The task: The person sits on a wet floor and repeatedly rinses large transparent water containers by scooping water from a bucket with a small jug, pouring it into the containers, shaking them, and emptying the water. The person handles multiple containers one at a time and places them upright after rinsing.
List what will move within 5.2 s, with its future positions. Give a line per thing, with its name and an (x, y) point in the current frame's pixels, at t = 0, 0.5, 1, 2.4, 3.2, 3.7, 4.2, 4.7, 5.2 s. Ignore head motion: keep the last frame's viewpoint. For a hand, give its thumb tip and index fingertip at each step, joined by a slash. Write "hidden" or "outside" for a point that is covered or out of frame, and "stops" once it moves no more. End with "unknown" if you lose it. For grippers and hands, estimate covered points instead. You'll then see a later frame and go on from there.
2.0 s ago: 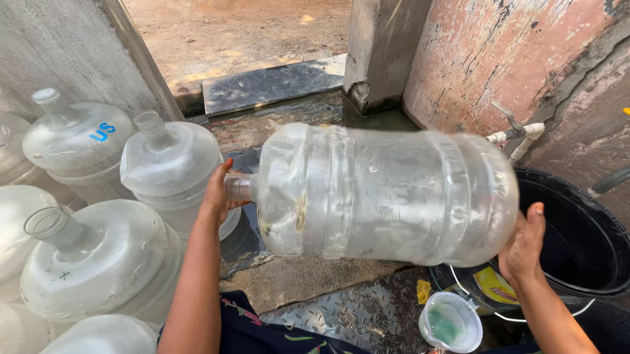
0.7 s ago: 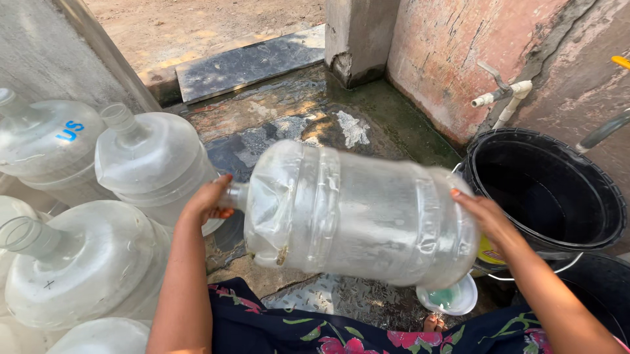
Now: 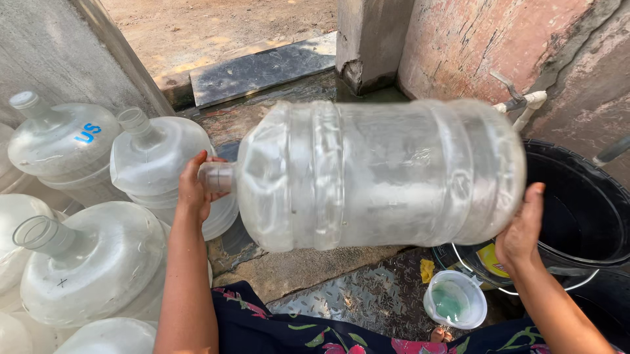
large clear plastic water container: (374, 174) (373, 153) (379, 162) (351, 231) (376, 196) (380, 157) (387, 166) (378, 184) (408, 156)
left hand: (205, 158)/(218, 166) (198, 167)/(195, 158) (219, 163)/(228, 169) (238, 179)/(229, 191) (231, 167)/(239, 179) (218, 162)/(218, 153) (224, 158)/(241, 170) (234, 165)/(233, 168) (213, 156)/(233, 157)
right hand: (536, 195)/(503, 178) (521, 209)/(519, 180) (527, 191)/(505, 177) (451, 203)/(448, 219) (509, 194)/(488, 188) (517, 201)/(514, 172) (546, 183)/(509, 168) (486, 204)/(489, 197) (547, 204)/(532, 170)

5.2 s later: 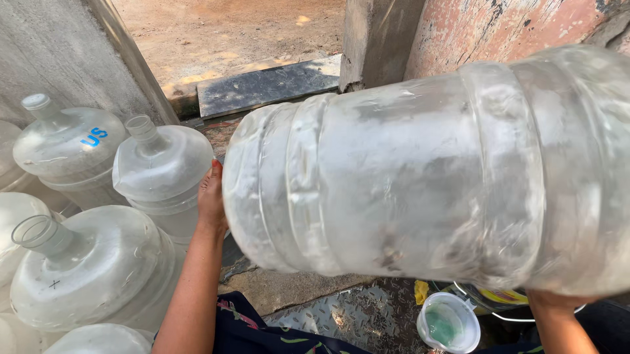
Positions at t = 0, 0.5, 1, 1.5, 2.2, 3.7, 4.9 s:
large clear plastic water container: (408, 177) (354, 255) (402, 165) (356, 258) (409, 172) (357, 247) (367, 223)
left hand: (216, 166)/(235, 168) (242, 195)/(240, 201) (204, 162)/(213, 153) (241, 192)/(241, 208) (224, 172)/(226, 162) (236, 173)/(240, 181) (246, 189)/(245, 199)
right hand: (545, 232)/(530, 197) (449, 243)/(454, 264) (577, 230)/(555, 183) (458, 238)/(454, 252) (570, 228)/(537, 200) (460, 236)/(455, 241) (466, 223)/(471, 222)

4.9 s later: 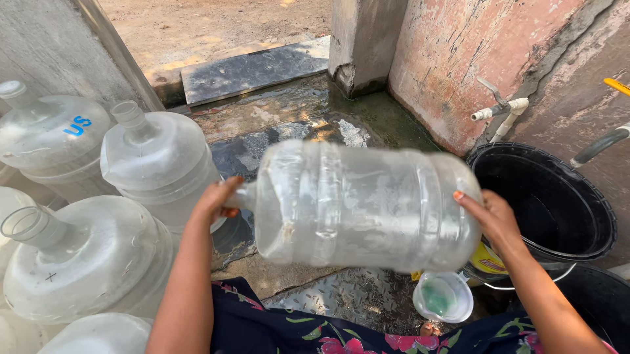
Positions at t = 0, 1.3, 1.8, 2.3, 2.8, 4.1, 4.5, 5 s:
large clear plastic water container: (362, 206) (383, 135) (370, 181) (374, 164) (384, 180) (365, 252) (401, 145) (390, 199)
left hand: (238, 180)/(238, 190) (185, 158)/(188, 145) (213, 163)/(229, 169) (203, 168)/(206, 162) (214, 170)/(220, 167) (255, 197)/(251, 225) (205, 170)/(202, 156) (241, 174)/(248, 175)
right hand: (459, 201)/(464, 200) (571, 209)/(536, 172) (521, 191)/(479, 187) (519, 213)/(510, 181) (547, 195)/(494, 182) (447, 221)/(449, 230) (565, 233)/(558, 193) (510, 198)/(495, 209)

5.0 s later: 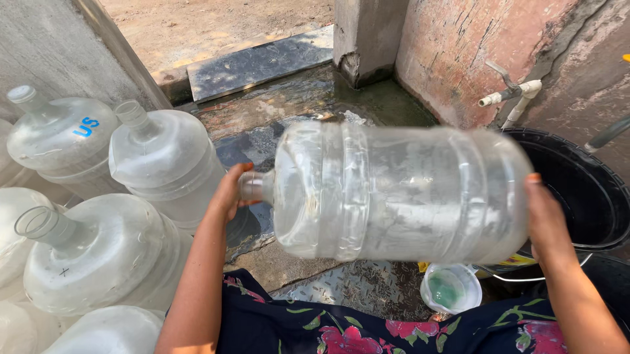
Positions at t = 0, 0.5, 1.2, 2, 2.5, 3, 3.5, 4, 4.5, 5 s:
large clear plastic water container: (396, 193) (397, 145) (379, 222) (400, 132) (359, 218) (398, 131) (381, 220) (400, 145) (368, 233) (403, 130)
left hand: (246, 171)/(253, 172) (209, 150)/(205, 148) (256, 183)/(255, 191) (227, 161)/(239, 159) (245, 179)/(243, 186) (195, 153)/(199, 150) (265, 183)/(261, 203) (196, 163)/(197, 149) (256, 183)/(251, 204) (208, 152)/(215, 148)
right hand: (520, 190)/(505, 201) (519, 208)/(534, 182) (481, 218)/(480, 223) (517, 223)/(544, 179) (454, 209)/(457, 217) (534, 215)/(551, 173) (471, 196)/(473, 209) (538, 205)/(537, 168) (457, 199)/(455, 215) (570, 173)/(549, 143)

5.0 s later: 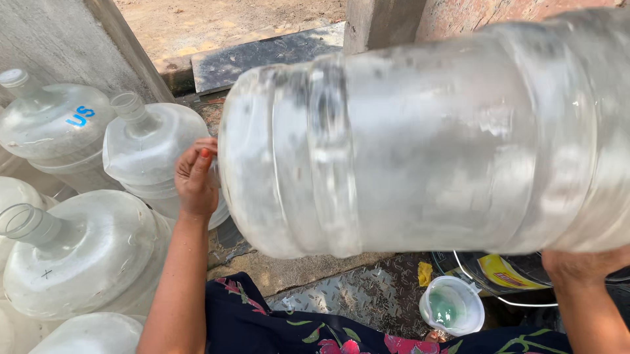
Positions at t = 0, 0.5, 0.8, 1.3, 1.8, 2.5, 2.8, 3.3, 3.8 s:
large clear plastic water container: (418, 148) (363, 239) (386, 171) (415, 162) (397, 190) (397, 198) (383, 225) (415, 173) (332, 212)
left hand: (204, 156)/(212, 152) (243, 174)/(241, 188) (200, 157)/(197, 147) (215, 151)/(229, 152) (245, 165)/(247, 174) (244, 172)/(244, 175) (258, 183)/(257, 190) (216, 155)/(233, 150) (215, 131)/(208, 127)
right hand: (602, 210)/(577, 172) (467, 216)/(458, 224) (529, 226)/(523, 201) (572, 211)/(548, 197) (510, 202)/(506, 199) (543, 197)/(530, 222) (493, 206)/(497, 228) (589, 245)/(556, 206) (456, 215)/(434, 234)

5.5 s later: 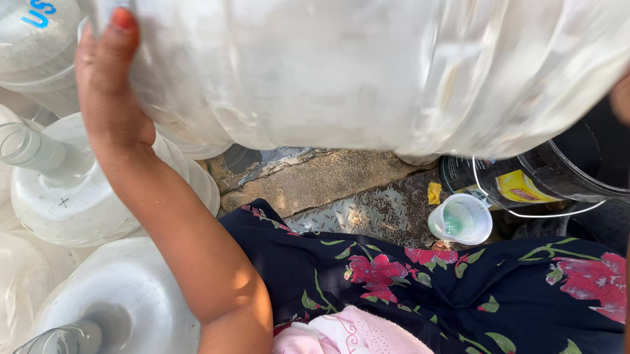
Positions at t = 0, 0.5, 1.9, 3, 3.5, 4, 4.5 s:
large clear plastic water container: (354, 64) (340, 107) (436, 56) (388, 115) (385, 113) (356, 140) (356, 145)
left hand: (129, 35)/(138, 9) (246, 51)/(203, 36) (303, 59)/outside (286, 64)/(265, 64) (286, 68)/(263, 69) (272, 81)/(250, 93) (275, 83)/(244, 91)
right hand: (623, 13)/(558, 2) (498, 126)/(474, 134) (626, 79)/(586, 72) (549, 111)/(521, 138) (539, 116)/(512, 146) (494, 140)/(477, 171) (493, 142)/(474, 175)

